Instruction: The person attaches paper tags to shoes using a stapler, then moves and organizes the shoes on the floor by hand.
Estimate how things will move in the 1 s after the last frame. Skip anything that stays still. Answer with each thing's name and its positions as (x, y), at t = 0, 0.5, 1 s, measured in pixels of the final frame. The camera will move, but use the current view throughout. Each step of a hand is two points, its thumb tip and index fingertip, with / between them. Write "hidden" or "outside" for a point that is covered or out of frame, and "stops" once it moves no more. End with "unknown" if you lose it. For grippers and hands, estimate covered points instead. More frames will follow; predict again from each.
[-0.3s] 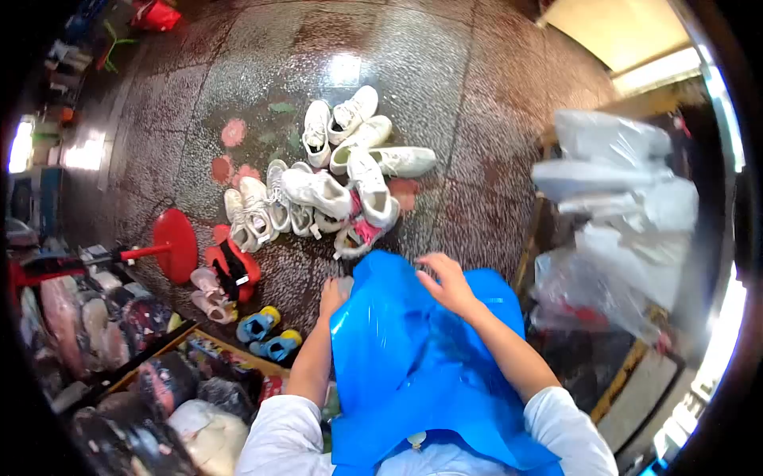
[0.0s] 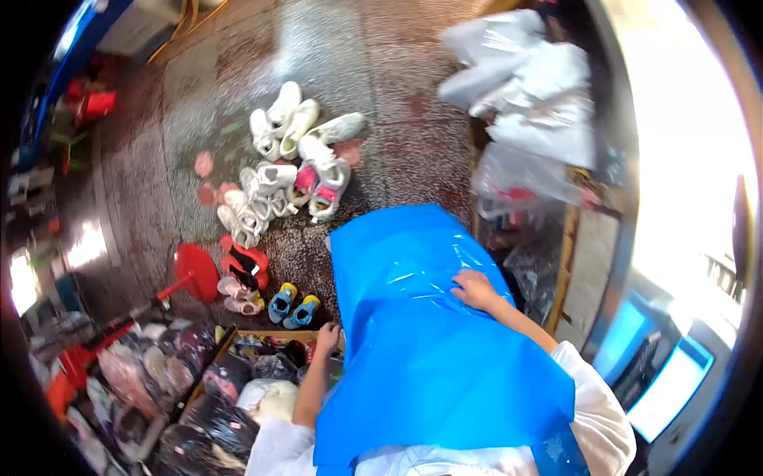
left hand: (340, 326)/(337, 325) (354, 318)/(351, 313) (304, 253)/(317, 247)
right hand: (455, 291)/(455, 281) (454, 346)/(449, 342) (454, 298)/(455, 299)

